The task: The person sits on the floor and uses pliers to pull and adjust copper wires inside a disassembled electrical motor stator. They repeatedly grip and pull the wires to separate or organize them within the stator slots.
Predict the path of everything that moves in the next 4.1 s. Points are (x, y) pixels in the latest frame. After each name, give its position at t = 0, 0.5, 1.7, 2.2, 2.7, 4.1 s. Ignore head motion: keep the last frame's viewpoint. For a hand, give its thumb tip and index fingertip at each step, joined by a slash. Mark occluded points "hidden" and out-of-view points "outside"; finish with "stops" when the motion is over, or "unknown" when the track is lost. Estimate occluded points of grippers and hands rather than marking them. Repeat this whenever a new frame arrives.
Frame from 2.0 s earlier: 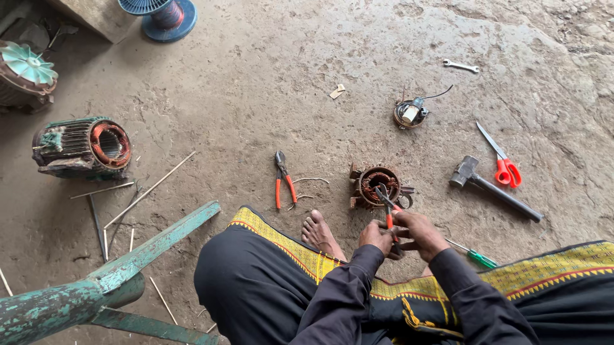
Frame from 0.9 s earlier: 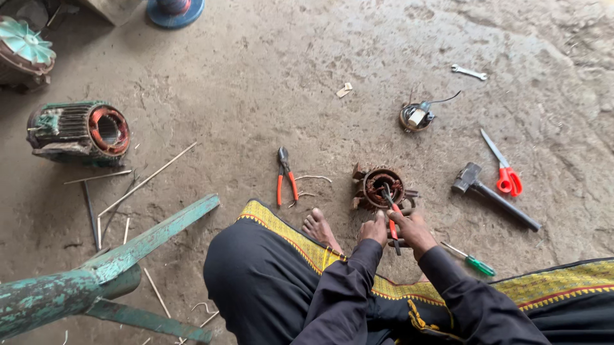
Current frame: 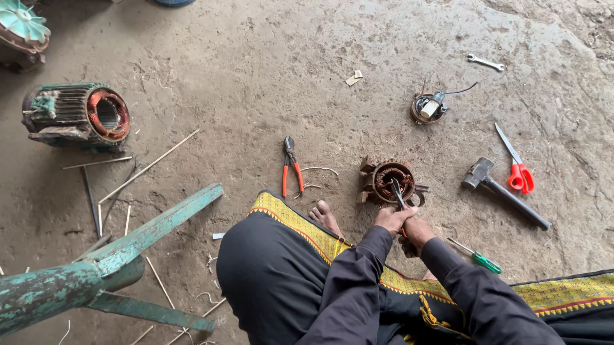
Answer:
orange-handled cutting pliers: (401, 201) (400, 204) (414, 199) (406, 206) (398, 200) (399, 200)
left hand: (417, 206)/(411, 211) (414, 213)/(408, 217) (408, 209)/(405, 228) (397, 219)/(411, 239) (388, 209)/(405, 220) (413, 210)/(405, 220)
right hand: (403, 212)/(400, 227) (399, 223)/(395, 234) (414, 216)/(431, 217) (418, 210)/(419, 223) (401, 205)/(398, 212) (402, 213)/(399, 228)

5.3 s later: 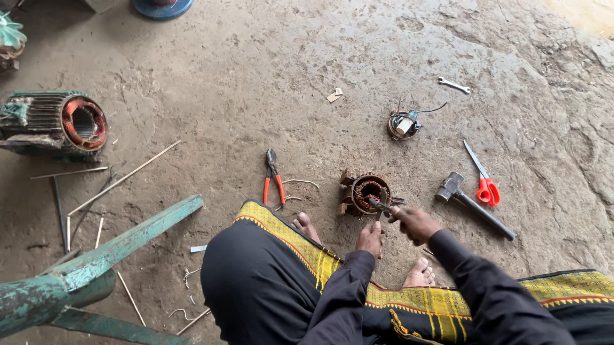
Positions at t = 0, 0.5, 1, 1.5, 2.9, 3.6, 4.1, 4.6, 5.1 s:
left hand: (378, 217)/(382, 226) (362, 205)/(378, 220) (356, 203)/(383, 215) (364, 209)/(373, 217) (367, 214)/(377, 224) (367, 208)/(375, 214) (364, 206)/(368, 222) (365, 207)/(376, 217) (371, 209)/(371, 215)
right hand: (394, 208)/(390, 222) (374, 214)/(375, 220) (368, 214)/(367, 236) (368, 218)/(370, 240) (367, 221)/(376, 230) (374, 214)/(368, 219) (367, 210)/(368, 226) (369, 217)/(379, 223) (373, 224)/(376, 216)

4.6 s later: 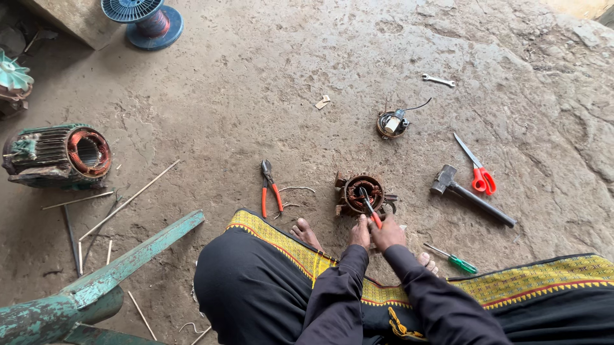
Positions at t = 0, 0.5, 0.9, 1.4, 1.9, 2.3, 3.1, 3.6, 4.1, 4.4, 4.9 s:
orange-handled cutting pliers: (371, 212) (371, 211) (389, 206) (394, 219) (384, 203) (362, 195) (373, 191) (362, 192) (388, 200) (376, 228) (371, 219)
left hand: (362, 208)/(375, 217) (368, 209)/(370, 215) (384, 218)/(389, 228) (353, 201)/(352, 195) (335, 180)/(330, 178) (351, 204)/(347, 197) (353, 206)/(350, 202) (355, 204)/(349, 201) (354, 202)/(352, 200) (353, 213)/(351, 214) (362, 219)/(371, 225)
right hand: (367, 217)/(377, 222) (371, 223)/(374, 216) (396, 216)/(395, 216) (392, 226)/(392, 226) (377, 219)/(382, 215) (361, 209)/(367, 204) (365, 208)/(373, 207) (362, 207)/(369, 204) (388, 217)/(381, 216) (380, 249)/(372, 244) (372, 235)/(366, 231)

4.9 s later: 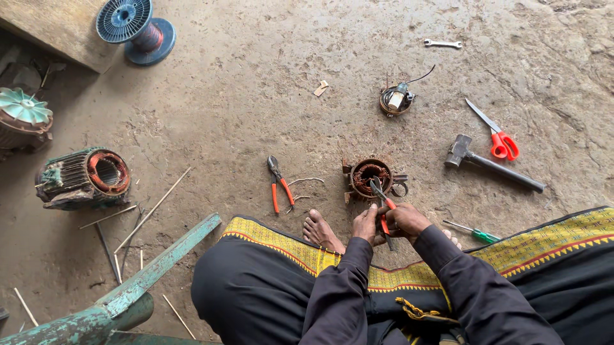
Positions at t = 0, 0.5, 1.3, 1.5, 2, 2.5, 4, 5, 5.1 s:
left hand: (374, 202)/(384, 207) (370, 197)/(379, 205) (360, 198)/(370, 204) (361, 198)/(370, 204) (369, 202)/(376, 206) (385, 207)/(376, 215) (374, 212)/(379, 220) (365, 206)/(367, 208) (364, 200)/(357, 196)
right hand: (386, 217)/(380, 214) (376, 202)/(376, 212) (370, 200)/(368, 216) (370, 200)/(370, 218) (395, 195)/(378, 213) (382, 202)/(372, 207) (381, 204)/(379, 211) (376, 220)/(375, 229) (383, 224)/(382, 227)

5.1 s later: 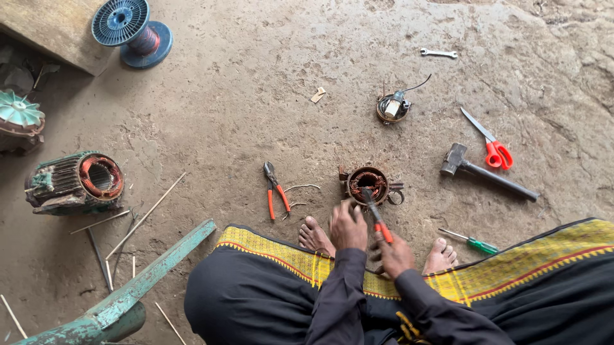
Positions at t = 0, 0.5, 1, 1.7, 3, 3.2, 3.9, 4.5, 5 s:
orange-handled cutting pliers: (377, 217) (408, 215) (403, 217) (410, 218) (409, 215) (409, 215) (400, 213) (390, 217) (381, 211)
left hand: (359, 207)/(352, 203) (359, 192)/(355, 190) (374, 206)/(359, 192) (396, 212)/(361, 187) (355, 194)/(356, 200) (356, 193)/(356, 195) (362, 193)/(358, 192) (361, 207)/(365, 216) (382, 215)/(382, 216)
right hand: (379, 232)/(377, 235) (404, 230)/(397, 239) (400, 230)/(395, 237) (406, 232)/(399, 237) (406, 225)/(399, 225) (405, 226)/(398, 225) (397, 228)/(401, 244) (392, 232)/(397, 232) (383, 227)/(381, 224)

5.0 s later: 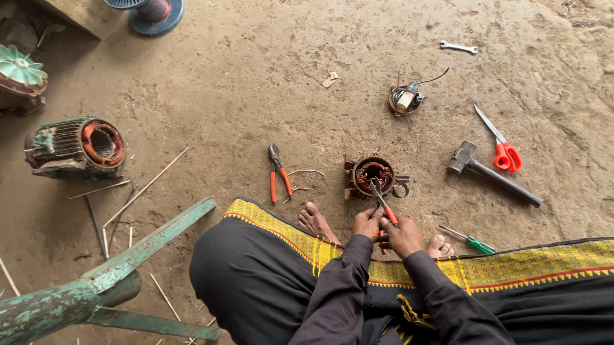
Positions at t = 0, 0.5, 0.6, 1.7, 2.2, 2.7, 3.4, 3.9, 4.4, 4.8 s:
orange-handled cutting pliers: (382, 203) (385, 202) (385, 201) (385, 201) (389, 203) (417, 213) (412, 214) (409, 212) (416, 216) (411, 217)
left hand: (382, 207)/(383, 208) (383, 199)/(389, 206) (383, 197)/(390, 204) (396, 201)/(394, 211) (385, 199)/(383, 209) (374, 187)/(370, 181) (366, 181)/(356, 171) (380, 202)/(362, 182) (407, 209)/(380, 178) (391, 206)/(393, 207)
right hand: (383, 219)/(381, 216) (381, 211)/(379, 214) (380, 208)/(378, 211) (384, 213)/(384, 231) (387, 214)/(383, 226) (413, 224)/(403, 230) (408, 225)/(397, 229) (405, 225)/(393, 228) (411, 225)/(400, 239) (404, 228)/(409, 233)

